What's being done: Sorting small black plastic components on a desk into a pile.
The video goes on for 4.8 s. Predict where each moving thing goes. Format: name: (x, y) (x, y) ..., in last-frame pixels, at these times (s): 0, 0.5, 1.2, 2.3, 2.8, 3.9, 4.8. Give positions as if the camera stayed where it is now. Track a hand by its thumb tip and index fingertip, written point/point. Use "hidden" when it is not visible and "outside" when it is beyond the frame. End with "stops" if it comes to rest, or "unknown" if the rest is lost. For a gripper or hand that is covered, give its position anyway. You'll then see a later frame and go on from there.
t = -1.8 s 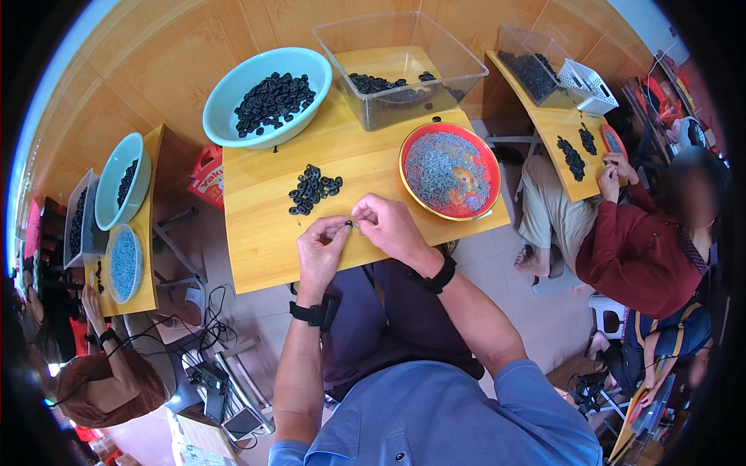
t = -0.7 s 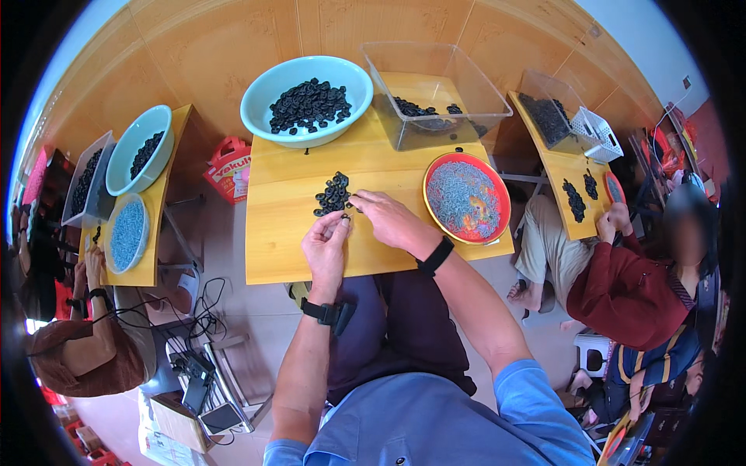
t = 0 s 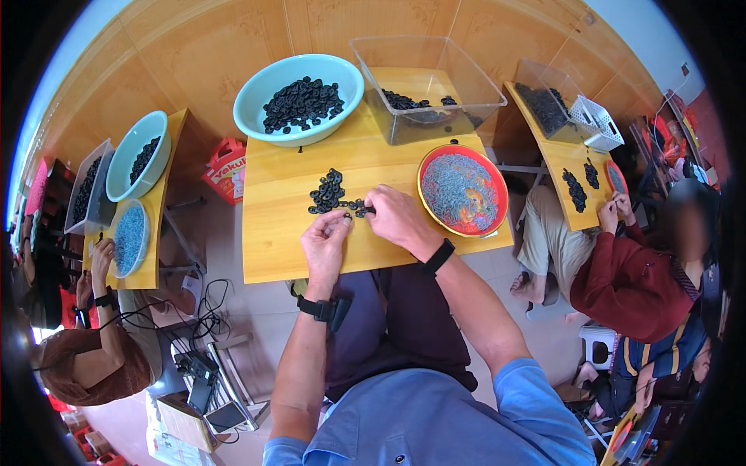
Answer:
small black plastic plunger: (347, 216) (362, 223) (366, 225) (366, 226) (373, 236) hidden hidden
black oval plastic shell: (369, 210) (381, 222) (376, 223) (374, 225) (377, 238) hidden hidden
left hand: (346, 220)/(344, 212) (361, 227)/(359, 218) (364, 229)/(362, 221) (365, 228)/(363, 222) (380, 245)/(377, 229) (366, 224)/(359, 209) (336, 213)/(335, 206)
right hand: (372, 213)/(372, 207) (383, 221)/(380, 221) (383, 224)/(379, 220) (379, 225)/(376, 221) (383, 232)/(382, 227) (382, 200)/(378, 198) (369, 200)/(366, 199)

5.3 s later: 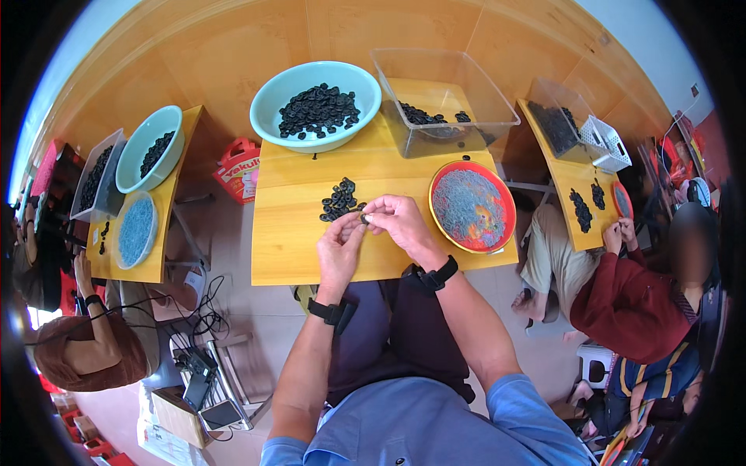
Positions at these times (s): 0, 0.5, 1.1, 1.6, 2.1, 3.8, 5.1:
small black plastic plunger: (364, 219) (364, 225) (355, 228) (358, 228) (361, 228) (372, 232) (364, 226)
left hand: (362, 226)/(358, 215) (361, 229)/(361, 222) (355, 231)/(354, 227) (358, 233)/(357, 227) (360, 233)/(359, 224) (371, 237)/(370, 228) (364, 230)/(363, 222)
right hand: (369, 215)/(367, 213) (372, 224)/(370, 218) (381, 227)/(380, 223) (478, 231)/(476, 231) (478, 229)/(476, 228) (385, 231)/(384, 226) (389, 222)/(387, 218)

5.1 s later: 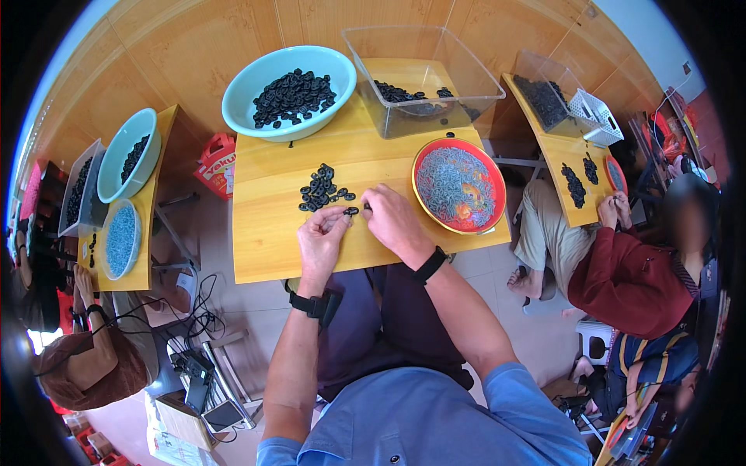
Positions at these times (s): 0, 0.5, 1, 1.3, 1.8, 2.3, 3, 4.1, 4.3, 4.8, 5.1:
small black plastic plunger: (346, 213) (351, 214) (358, 218) (358, 218) (357, 217) (357, 218) (362, 228) (361, 238) (364, 242) (361, 232) (360, 235)
black oval plastic shell: (367, 206) (376, 217) (371, 217) (369, 219) (363, 219) (363, 218) (366, 230) (366, 238) (370, 242) (366, 232) (365, 235)
left hand: (346, 217)/(345, 209) (349, 218)/(348, 210) (357, 222)/(355, 213) (356, 222)/(355, 213) (356, 222)/(355, 214) (358, 221)/(354, 218) (365, 237)/(362, 223) (370, 242)/(362, 235) (373, 247)/(365, 238) (370, 239)/(362, 226) (370, 243)/(362, 227)
right hand: (372, 207)/(370, 203) (381, 219)/(376, 210) (377, 219)/(370, 209) (374, 220)/(367, 211) (369, 217)/(366, 213) (369, 217)/(368, 215) (371, 223)/(370, 220) (369, 231)/(370, 231) (372, 235)/(373, 234) (371, 229)/(371, 226) (371, 230)/(371, 228)

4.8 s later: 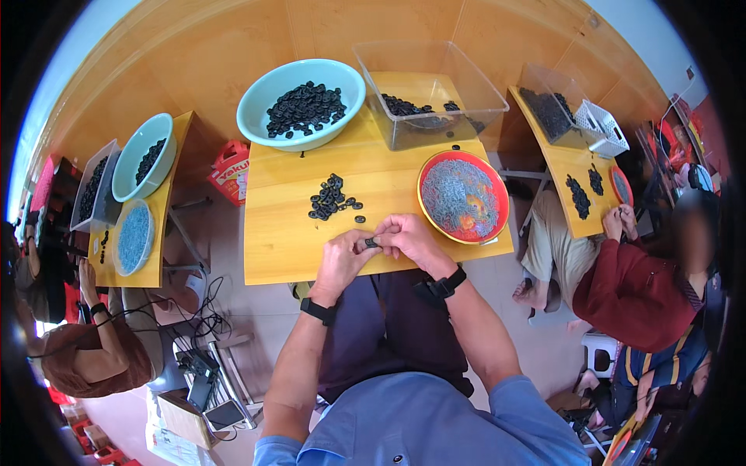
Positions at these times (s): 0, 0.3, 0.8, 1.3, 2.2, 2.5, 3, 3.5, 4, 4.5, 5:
small black plastic plunger: (368, 242) (368, 244) (367, 247) (367, 244) (366, 242) (384, 244) hidden hidden hidden hidden hidden
left hand: (377, 249)/(369, 236) (377, 252)/(370, 237) (377, 252)/(368, 242) (374, 250)/(368, 238) (373, 247)/(366, 238) (379, 251)/(372, 230) (325, 218)/(322, 209) (333, 220)/(332, 212) (343, 227)/(343, 224) stops
right hand: (378, 239)/(378, 237) (378, 240)/(378, 238) (375, 243)/(375, 241) (376, 241)/(376, 238) (376, 240)/(376, 237) (388, 240)/(385, 238) (365, 197)/(362, 196) (352, 212)/(351, 212) (359, 226)/(355, 223) (484, 212)/(479, 212) (476, 217)/(471, 216)

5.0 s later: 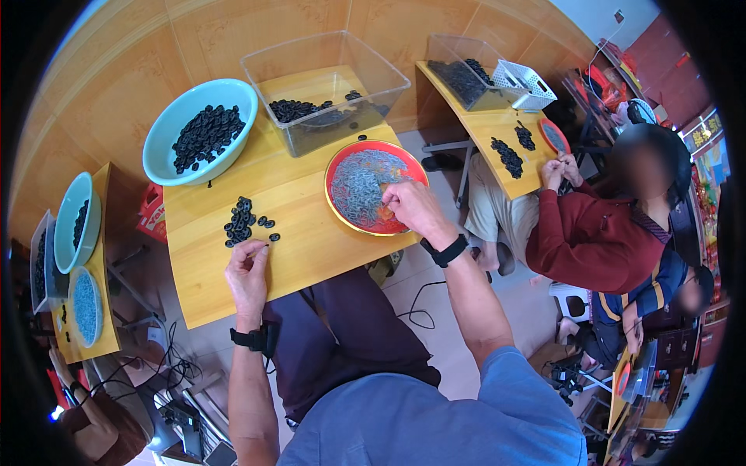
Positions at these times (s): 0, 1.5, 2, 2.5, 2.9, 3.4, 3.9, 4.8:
right hand: (396, 203)/(391, 203) (398, 194)/(396, 192) (389, 207)/(385, 202) (392, 203)/(392, 200) (397, 210)/(394, 207) (393, 208)/(393, 208) (319, 233)/(317, 230) (286, 245)/(284, 239)

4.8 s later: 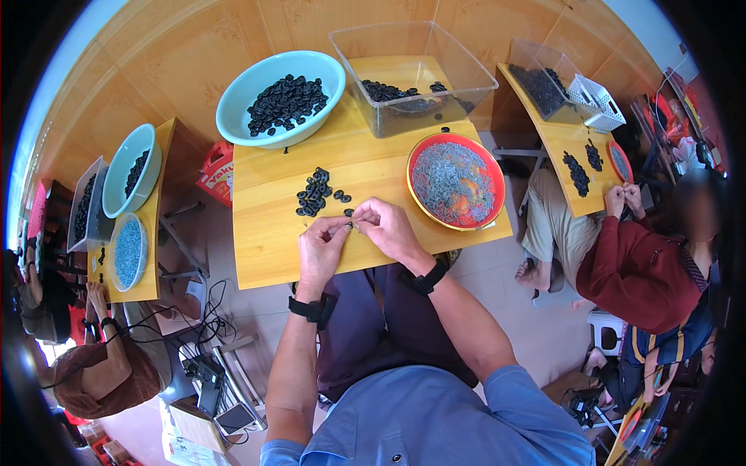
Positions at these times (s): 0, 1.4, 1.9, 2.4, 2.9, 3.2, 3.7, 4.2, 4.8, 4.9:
small black plastic plunger: (350, 225) (334, 213) (342, 213) (348, 221) (351, 220) (352, 220) (351, 220) (353, 219) (357, 227) (357, 227)
black oval plastic shell: (349, 212) (351, 211) (366, 210) (363, 216) (361, 218) (360, 218) (357, 221) (359, 218) (361, 227) (361, 227)
left hand: (346, 227)/(345, 221) (332, 217)/(331, 210) (337, 215)/(337, 209) (345, 223)/(342, 217) (348, 223)/(347, 219) (349, 224)/(348, 219) (349, 224)/(349, 219) (352, 223)/(351, 219) (361, 233)/(357, 222) (362, 235)/(358, 223)

